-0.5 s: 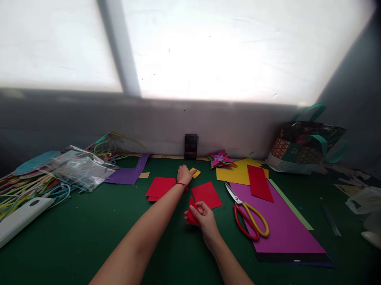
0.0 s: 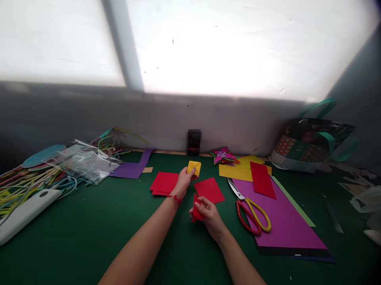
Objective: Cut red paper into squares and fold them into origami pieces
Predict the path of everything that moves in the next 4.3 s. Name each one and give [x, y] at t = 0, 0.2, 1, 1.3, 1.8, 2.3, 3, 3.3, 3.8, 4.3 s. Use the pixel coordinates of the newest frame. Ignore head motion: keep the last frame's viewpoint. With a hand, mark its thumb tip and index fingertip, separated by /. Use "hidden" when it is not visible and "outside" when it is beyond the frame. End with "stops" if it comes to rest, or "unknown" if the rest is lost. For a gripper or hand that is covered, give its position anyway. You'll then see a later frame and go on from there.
folded yellow origami square: [194, 168] [190, 189] [185, 198] [185, 191] [189, 194] [188, 197] [187, 200] stops
folded red origami piece: [197, 210] [199, 212] [197, 206] [204, 197] [204, 194] [206, 194] [205, 194] [202, 195] [201, 203] [201, 202]
left hand: [195, 169]/[196, 169] [191, 188]/[192, 188] [186, 198]/[187, 198] [185, 194]/[186, 192] [192, 197]/[189, 192] [192, 199]/[188, 196] [189, 202]/[188, 199] [189, 200]/[189, 196] [184, 198]/[187, 199] [185, 198]/[188, 199]
right hand: [197, 202]/[196, 203] [200, 203]/[200, 203] [200, 196]/[201, 198] [207, 192]/[210, 195] [204, 194]/[205, 191] [207, 193]/[207, 191] [205, 193]/[205, 193] [201, 195]/[202, 191] [201, 201]/[200, 206] [203, 198]/[202, 206]

